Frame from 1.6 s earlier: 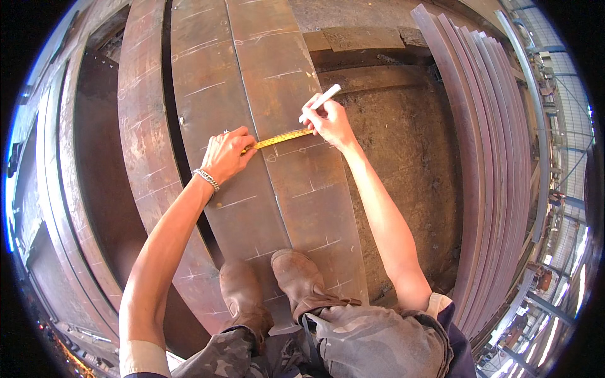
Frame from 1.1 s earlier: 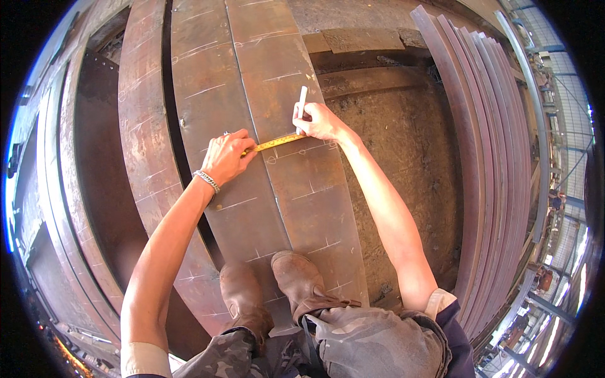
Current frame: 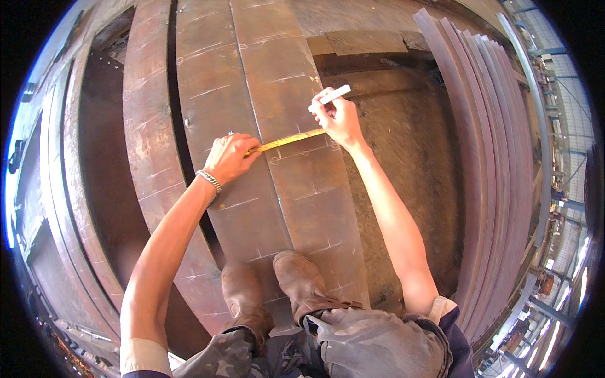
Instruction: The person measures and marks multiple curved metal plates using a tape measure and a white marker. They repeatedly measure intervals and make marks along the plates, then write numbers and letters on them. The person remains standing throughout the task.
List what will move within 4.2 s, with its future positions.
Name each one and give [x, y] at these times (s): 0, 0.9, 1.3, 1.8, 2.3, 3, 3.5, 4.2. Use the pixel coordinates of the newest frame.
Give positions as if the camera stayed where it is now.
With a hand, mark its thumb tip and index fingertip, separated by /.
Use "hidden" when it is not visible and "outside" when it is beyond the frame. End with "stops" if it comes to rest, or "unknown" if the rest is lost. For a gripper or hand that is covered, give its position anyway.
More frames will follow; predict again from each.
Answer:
yellow tape measure: [282, 142] [224, 193] [235, 207] [230, 209] [229, 211] [228, 211] [235, 207] [226, 170]
white marker: [330, 97] [309, 124] [293, 157] [258, 173] [251, 175] [247, 176] [273, 157] [299, 131]
left hand: [258, 152]/[255, 148] [193, 206]/[193, 200] [203, 220]/[203, 216] [206, 219]/[206, 214] [207, 218]/[207, 214] [207, 218]/[207, 214] [206, 218]/[206, 213] [193, 181]/[193, 177]
right hand: [314, 103]/[316, 104] [289, 131]/[289, 134] [275, 165]/[276, 167] [247, 184]/[249, 186] [245, 191]/[249, 190] [242, 189]/[245, 188] [256, 161]/[259, 161] [280, 133]/[279, 134]

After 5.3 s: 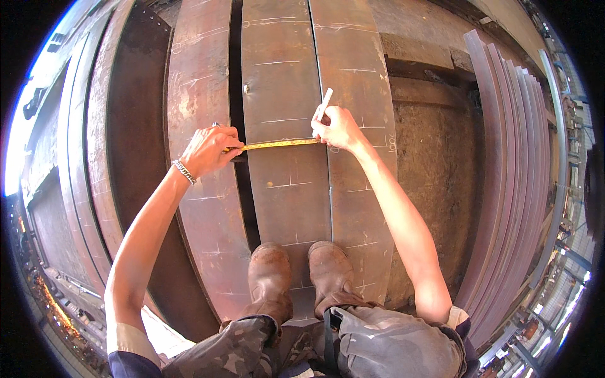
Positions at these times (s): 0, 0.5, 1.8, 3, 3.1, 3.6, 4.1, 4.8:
yellow tape measure: [272, 145] [273, 144] [275, 144] [253, 146] [253, 146] [260, 145] [272, 132] [275, 125]
white marker: [321, 110] [317, 112] [333, 99] [268, 115] [268, 115] [270, 98] [350, 83] [356, 87]
left hand: [238, 150]/[237, 146] [236, 152]/[237, 148] [237, 152]/[238, 148] [240, 150]/[240, 147] [240, 150]/[239, 147] [240, 150]/[240, 145] [236, 143]/[236, 138] [237, 133]/[237, 128]
right hand: [313, 123]/[315, 127] [311, 128]/[314, 130] [316, 107]/[318, 109] [259, 130]/[264, 135] [258, 130]/[264, 135] [259, 109]/[264, 107] [330, 83]/[328, 87] [340, 85]/[338, 89]

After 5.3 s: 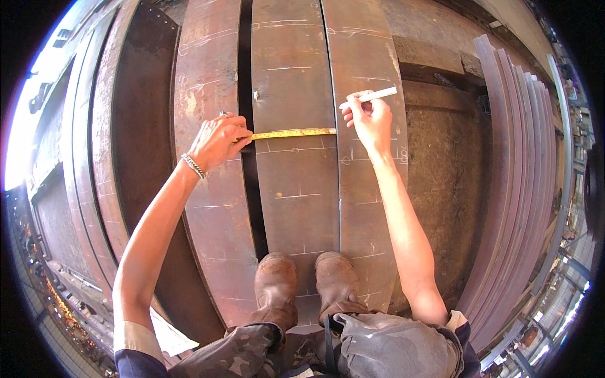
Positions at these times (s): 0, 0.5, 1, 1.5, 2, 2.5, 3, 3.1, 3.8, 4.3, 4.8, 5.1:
yellow tape measure: [285, 133] [282, 133] [271, 135] [273, 134] [287, 131] [282, 128] [281, 122] [274, 109] [163, 218] [218, 205] stops
white marker: [369, 97] [339, 97] [305, 102] [310, 89] [428, 102] [404, 109] [406, 117] [408, 118] [439, 80] [452, 66] [206, 100] [219, 158]
left hand: [246, 140]/[246, 135] [246, 140]/[246, 136] [246, 141]/[245, 136] [245, 141]/[244, 136] [244, 138]/[243, 134] [243, 136]/[244, 132] [241, 134]/[243, 126] [236, 130]/[238, 123] [166, 236]/[165, 224] [189, 218]/[189, 210] [187, 212]/[189, 204] [187, 213]/[189, 206]
right hand: [351, 95]/[350, 99] [321, 104]/[321, 108] [294, 118]/[296, 119] [296, 96]/[300, 97] [412, 91]/[408, 91] [389, 102]/[384, 103] [391, 110]/[387, 110] [393, 110]/[390, 110] [423, 74]/[415, 74] [380, 87]/[391, 96] [195, 134]/[201, 135] [207, 176]/[212, 176]

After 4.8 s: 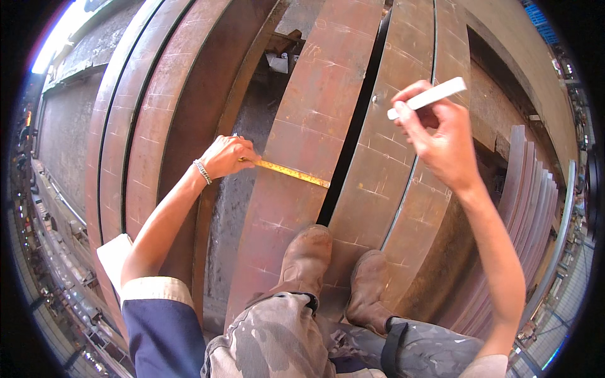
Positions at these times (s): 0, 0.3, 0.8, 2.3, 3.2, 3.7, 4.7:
yellow tape measure: [286, 171] [286, 171] [274, 167] [293, 137] [299, 133] stops
white marker: [427, 97] [348, 132] [311, 154] [398, 145] [360, 123] [349, 123] [332, 105]
left hand: [252, 166]/[256, 160] [252, 166]/[256, 162] [253, 167]/[258, 161] [258, 135]/[263, 128] [264, 127]/[270, 121] stops
right hand: [398, 108]/[400, 111] [328, 141]/[329, 143] [299, 162]/[303, 167] [383, 135]/[382, 137] [345, 126]/[346, 132] [335, 130]/[337, 135] [317, 109]/[317, 112]

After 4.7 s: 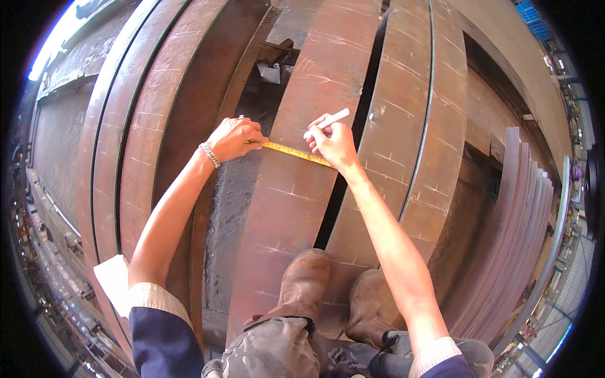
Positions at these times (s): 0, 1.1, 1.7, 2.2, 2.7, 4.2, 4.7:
yellow tape measure: [290, 151] [293, 152] [295, 153] [270, 146] [271, 145] [299, 135] [287, 133]
white marker: [327, 122] [331, 107] [339, 109] [296, 125] [296, 125] [361, 116] [328, 112]
left hand: [258, 147]/[263, 141] [258, 147]/[261, 141] [257, 147]/[263, 141] [260, 149]/[264, 144] [261, 149]/[265, 142] [262, 129]/[268, 123] [262, 130]/[268, 124]
right hand: [312, 127]/[311, 130] [315, 107]/[312, 112] [324, 108]/[320, 114] [282, 133]/[285, 138] [281, 135]/[285, 140] [344, 114]/[343, 117] [313, 122]/[315, 128]

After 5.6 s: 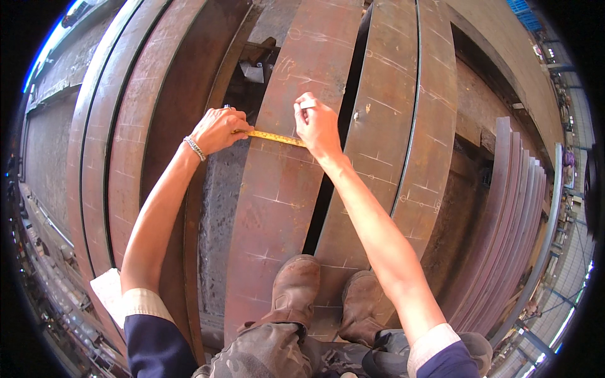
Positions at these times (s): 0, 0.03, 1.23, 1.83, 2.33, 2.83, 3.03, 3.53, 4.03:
yellow tape measure: [271, 136] [272, 137] [199, 138] [159, 123] [170, 71] [391, 90] [409, 121] [420, 141] [420, 140]
white marker: [306, 104] [312, 103] hidden [521, 140] [474, 107] [493, 139] [502, 162] [500, 187] [497, 180]
left hand: [245, 135]/[250, 129] [245, 135]/[250, 128] [204, 118]/[208, 117] [173, 91]/[175, 92] [175, 74]/[166, 69] [366, 91]/[363, 78] [389, 118]/[385, 111] [401, 136]/[397, 131] [398, 135]/[395, 129]

